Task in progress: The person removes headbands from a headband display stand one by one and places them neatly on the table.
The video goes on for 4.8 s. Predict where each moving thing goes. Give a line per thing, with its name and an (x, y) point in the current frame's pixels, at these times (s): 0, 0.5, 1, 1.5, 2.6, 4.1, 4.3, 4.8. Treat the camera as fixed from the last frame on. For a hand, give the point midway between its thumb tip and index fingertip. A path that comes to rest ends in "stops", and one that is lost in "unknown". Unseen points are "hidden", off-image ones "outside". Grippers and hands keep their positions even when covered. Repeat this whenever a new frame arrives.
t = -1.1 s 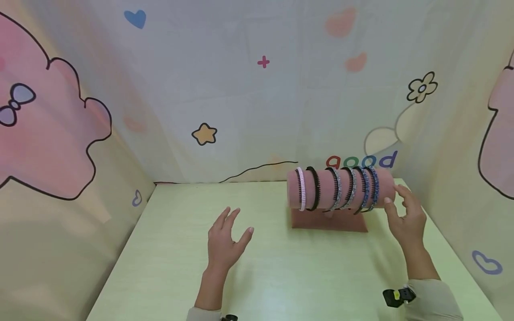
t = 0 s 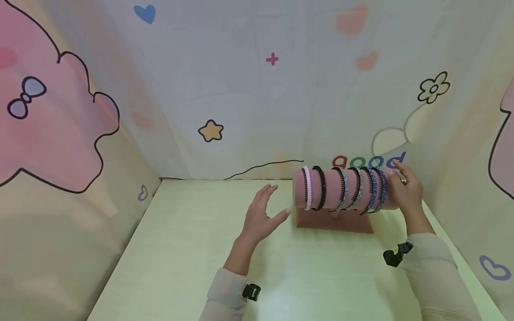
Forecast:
left hand: (284, 194) (295, 191) (303, 186) (308, 181) (310, 181) (305, 185) stops

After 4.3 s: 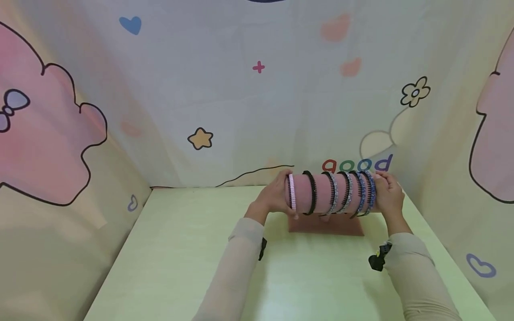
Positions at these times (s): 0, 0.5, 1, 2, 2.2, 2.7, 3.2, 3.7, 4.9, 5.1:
pale pink headband: (292, 193) (291, 193) (281, 197) (275, 201) (275, 202) (274, 204) (272, 204) (265, 206) (256, 215) (256, 215)
left hand: (295, 190) (293, 191) (287, 192) (278, 196) (278, 196) (272, 202) (269, 206) (262, 210) (257, 218) (257, 219)

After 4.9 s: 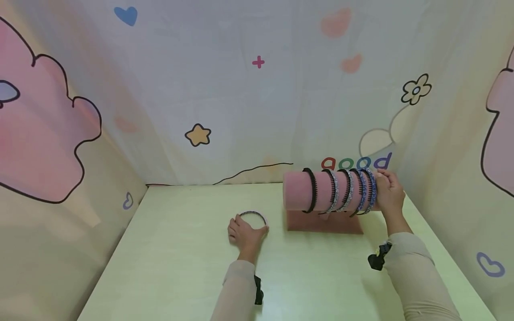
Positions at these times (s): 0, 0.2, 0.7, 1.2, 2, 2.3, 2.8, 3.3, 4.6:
left hand: (256, 217) (256, 217) (254, 214) (266, 203) (290, 190) (296, 187) (302, 182) (307, 179) (314, 183)

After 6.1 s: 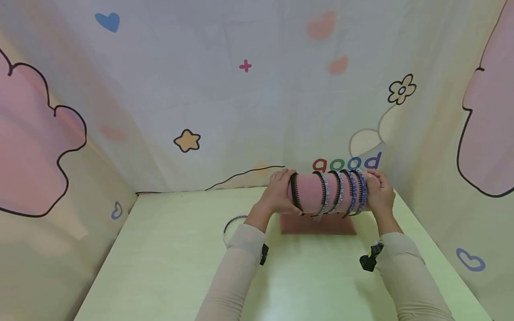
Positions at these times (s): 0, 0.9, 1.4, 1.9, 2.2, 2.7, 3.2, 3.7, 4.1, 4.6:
black headband: (295, 192) (290, 191) (288, 191) (287, 192) (287, 193) (286, 193) (286, 194) (282, 194) (280, 194) (276, 194)
left hand: (298, 188) (295, 188) (294, 189) (293, 190) (293, 191) (291, 190) (291, 192) (288, 191) (287, 191) (284, 190)

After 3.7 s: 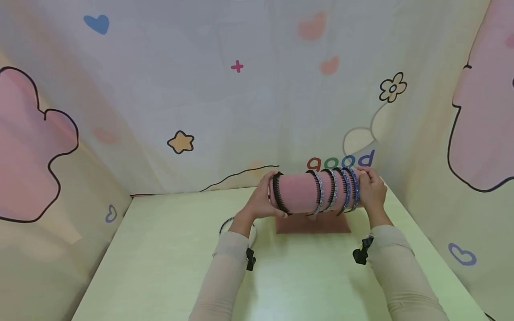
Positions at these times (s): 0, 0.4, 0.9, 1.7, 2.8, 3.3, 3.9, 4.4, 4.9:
black headband: (277, 193) (275, 194) (271, 194) (269, 194) (268, 194) (268, 194) (263, 194) (256, 195) (251, 202)
left hand: (283, 191) (281, 190) (279, 190) (277, 191) (275, 191) (278, 192) (274, 192) (268, 193) (258, 199)

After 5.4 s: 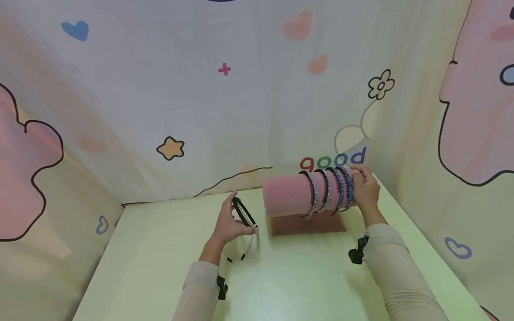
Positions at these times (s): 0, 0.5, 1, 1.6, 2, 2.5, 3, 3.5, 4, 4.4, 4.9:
black headband: (243, 211) (239, 219) (230, 223) (214, 224) (204, 221) (194, 226) (189, 229) (188, 233) stops
left hand: (251, 205) (247, 208) (238, 213) (220, 217) (211, 221) (201, 225) (196, 228) (195, 231) (198, 233) (196, 232) (196, 225)

